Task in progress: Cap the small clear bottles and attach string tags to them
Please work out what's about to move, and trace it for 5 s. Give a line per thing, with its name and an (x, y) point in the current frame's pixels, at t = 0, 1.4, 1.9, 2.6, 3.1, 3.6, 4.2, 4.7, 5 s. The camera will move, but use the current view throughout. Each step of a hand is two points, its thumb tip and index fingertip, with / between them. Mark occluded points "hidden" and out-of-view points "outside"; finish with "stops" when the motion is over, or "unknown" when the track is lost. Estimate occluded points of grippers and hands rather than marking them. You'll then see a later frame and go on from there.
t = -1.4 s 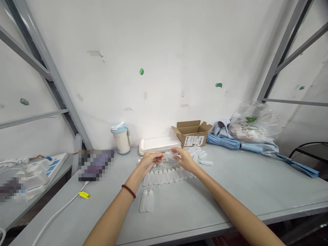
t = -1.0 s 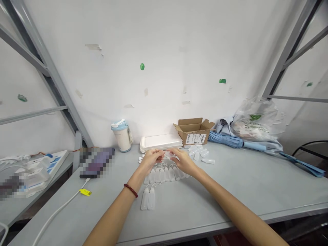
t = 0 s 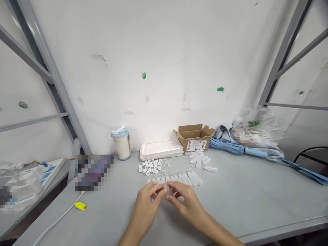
small clear plastic bottle: (169, 189) (168, 198) (164, 213) (160, 213) (159, 213) (159, 214) (158, 212) (158, 214) (157, 214)
small clear cap with string loop: (165, 186) hidden hidden hidden hidden hidden hidden (159, 198) (159, 198)
left hand: (167, 187)/(170, 190) (167, 210)/(173, 192) (160, 224)/(166, 201) (156, 225)/(165, 203) (154, 224)/(164, 199) (156, 228)/(162, 194) (155, 224)/(161, 195) (149, 231)/(154, 192) (142, 230)/(144, 200)
right hand: (166, 195)/(162, 184) (164, 200)/(166, 195) (172, 206)/(164, 209) (170, 216)/(166, 213) (168, 219)/(162, 209) (167, 219)/(163, 207) (166, 219)/(162, 204) (165, 224)/(160, 207) (163, 232)/(161, 210)

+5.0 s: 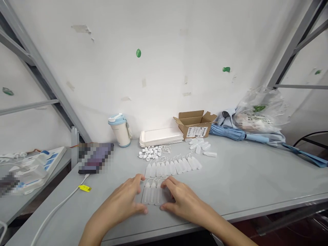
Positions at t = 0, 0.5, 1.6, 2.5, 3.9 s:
small clear cap with string loop: hidden hidden hidden (163, 156) (152, 171)
left hand: (144, 208)/(145, 182) (147, 207)/(144, 195) (153, 204)/(140, 201) (158, 157)/(164, 160) (153, 171)/(152, 169)
right hand: (163, 209)/(161, 191) (161, 211)/(159, 189) (165, 195)/(166, 188) (196, 136)/(197, 143) (214, 157)/(208, 154)

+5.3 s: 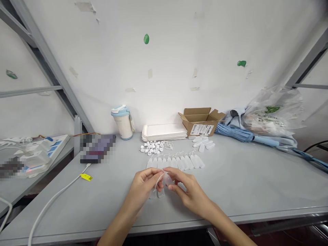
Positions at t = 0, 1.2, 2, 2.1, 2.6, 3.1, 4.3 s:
small clear plastic bottle: (168, 179) (170, 180) (172, 182) (172, 182) (168, 190) (168, 197) (167, 188)
small clear cap with string loop: (162, 173) (167, 175) (171, 171) (171, 172) (168, 180) hidden (166, 176)
left hand: (163, 172)/(166, 178) (168, 175)/(169, 181) (173, 190)/(175, 169) (172, 189)/(173, 169) (168, 196)/(172, 182) (169, 206)/(172, 190) (169, 191)/(165, 173)
right hand: (171, 185)/(162, 170) (169, 182)/(168, 174) (172, 175)/(165, 171) (172, 175)/(164, 171) (170, 182)/(167, 182) (171, 187)/(172, 189) (182, 177)/(179, 177)

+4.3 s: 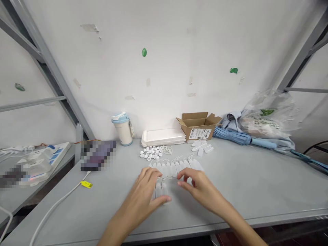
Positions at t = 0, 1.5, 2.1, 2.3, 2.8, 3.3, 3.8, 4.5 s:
small clear plastic bottle: hidden hidden hidden hidden hidden (195, 149) (204, 148) (171, 182)
small clear cap with string loop: hidden (158, 148) (151, 162) hidden hidden hidden (152, 167) (163, 180)
left hand: (167, 196)/(164, 178) (152, 154)/(160, 148) (148, 169)/(154, 163) (148, 170)/(154, 164) (148, 170)/(153, 164) (149, 170)/(153, 165) (148, 174)/(154, 169) (157, 188)/(165, 180)

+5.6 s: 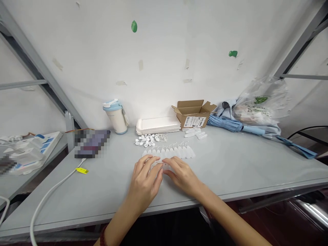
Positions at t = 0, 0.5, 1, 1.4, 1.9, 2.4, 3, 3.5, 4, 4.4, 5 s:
small clear plastic bottle: (166, 166) (167, 168) (168, 169) (169, 170) (169, 171) (166, 173) (166, 171) (167, 170) (167, 182) (166, 177) (164, 175)
small clear cap with string loop: (162, 164) (164, 165) (165, 165) (167, 162) (169, 161) (166, 162) (166, 161) (166, 159) hidden hidden hidden
left hand: (159, 170)/(164, 166) (158, 171)/(165, 166) (157, 171)/(165, 168) (158, 171)/(167, 166) (169, 177)/(169, 164) (165, 178)/(167, 165) (164, 174)/(170, 162) (167, 176)/(165, 160) (168, 189)/(172, 175) (167, 183)/(170, 171) (164, 181)/(167, 168)
right hand: (165, 169)/(160, 162) (164, 172)/(162, 164) (163, 174)/(166, 168) (167, 168)/(168, 163) (170, 165)/(163, 164) (168, 168)/(159, 170) (168, 166)/(161, 159) (168, 166)/(163, 163) (171, 174)/(169, 180) (172, 174)/(168, 178) (171, 175)/(166, 175)

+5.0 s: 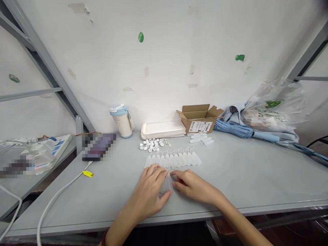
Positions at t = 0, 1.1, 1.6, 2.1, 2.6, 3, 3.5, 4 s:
small clear plastic bottle: hidden hidden hidden (194, 140) (193, 141) (184, 147) (171, 164) (169, 168)
small clear cap with string loop: hidden hidden hidden (168, 140) (160, 137) (165, 145) (164, 158) (165, 163)
left hand: (169, 190)/(172, 175) (163, 178)/(163, 164) (169, 145)/(170, 145) (165, 139)/(166, 143) (158, 136)/(158, 138) (164, 146)/(165, 148) (163, 161)/(166, 161) (160, 168)/(167, 163)
right hand: (175, 183)/(170, 182) (174, 182)/(170, 177) (195, 139)/(193, 141) (203, 142)/(195, 139) (200, 143)/(193, 138) (189, 151)/(185, 146) (174, 169)/(170, 164) (172, 173)/(165, 164)

